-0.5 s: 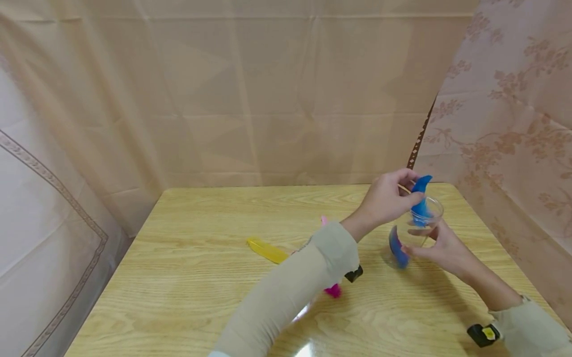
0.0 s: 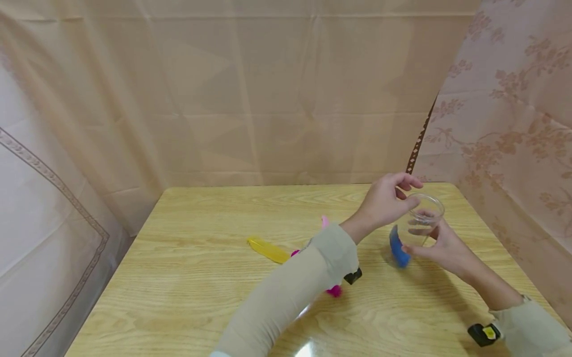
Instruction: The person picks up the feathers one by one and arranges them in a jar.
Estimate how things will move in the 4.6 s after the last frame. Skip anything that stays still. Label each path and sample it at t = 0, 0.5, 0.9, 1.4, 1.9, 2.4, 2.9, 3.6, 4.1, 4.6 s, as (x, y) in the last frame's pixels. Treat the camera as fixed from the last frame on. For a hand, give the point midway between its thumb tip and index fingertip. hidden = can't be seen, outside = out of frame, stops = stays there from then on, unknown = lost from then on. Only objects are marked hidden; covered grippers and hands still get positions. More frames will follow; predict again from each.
left hand: (421, 196) (422, 196) (418, 195) (370, 190) (296, 223) (274, 248) (273, 252) (271, 255) stops

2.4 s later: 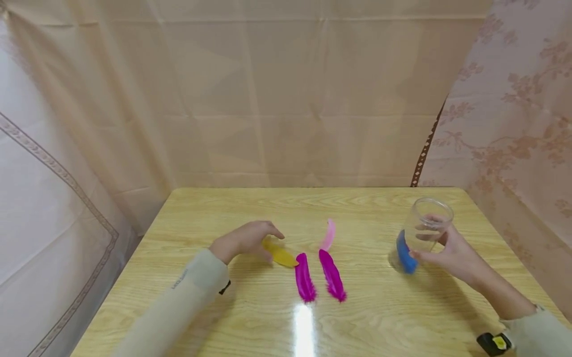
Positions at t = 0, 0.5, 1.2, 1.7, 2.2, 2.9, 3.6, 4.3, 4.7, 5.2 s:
yellow feather: (280, 254) (279, 254) (275, 259) (269, 255) (268, 256) (268, 252) (288, 231) (311, 223) (331, 220) (353, 211)
left hand: (279, 250) (278, 254) (276, 258) (278, 255) (274, 258) (277, 251) (293, 233) (311, 223) (325, 217) (344, 208)

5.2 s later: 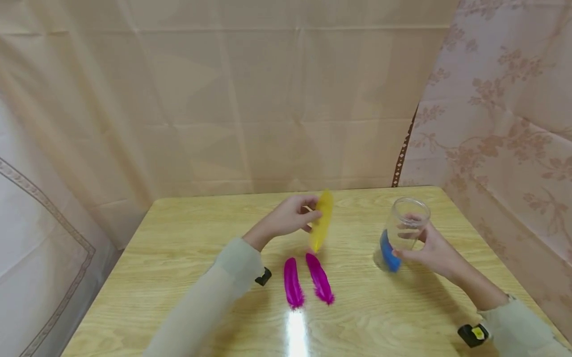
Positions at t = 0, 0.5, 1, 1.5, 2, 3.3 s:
yellow feather: (322, 220) (343, 213) (367, 212) (385, 208) (401, 205) (419, 183)
left hand: (326, 212) (346, 209) (370, 206) (390, 203) (408, 195) (422, 173)

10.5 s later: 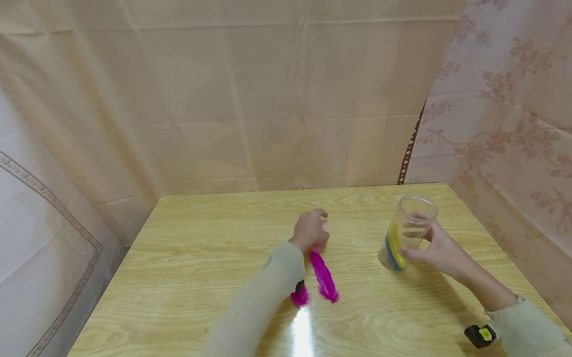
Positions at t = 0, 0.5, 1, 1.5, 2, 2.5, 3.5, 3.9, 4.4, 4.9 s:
light pink feather: (323, 233) (327, 230) (328, 231) (323, 236) (319, 238) (320, 235) (334, 229) (344, 226) (354, 220) (362, 216)
left hand: (328, 225) (329, 227) (331, 230) (329, 232) (327, 231) (330, 223) (346, 215) (356, 213) (368, 205) (375, 202)

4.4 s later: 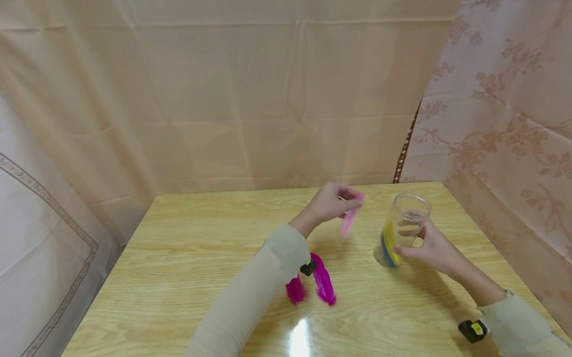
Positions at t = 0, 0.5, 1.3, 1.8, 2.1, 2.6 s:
light pink feather: (350, 216) (359, 213) (383, 208) (394, 207) (397, 203) (405, 196)
left hand: (364, 203) (371, 200) (395, 194) (404, 191) (408, 190) (415, 181)

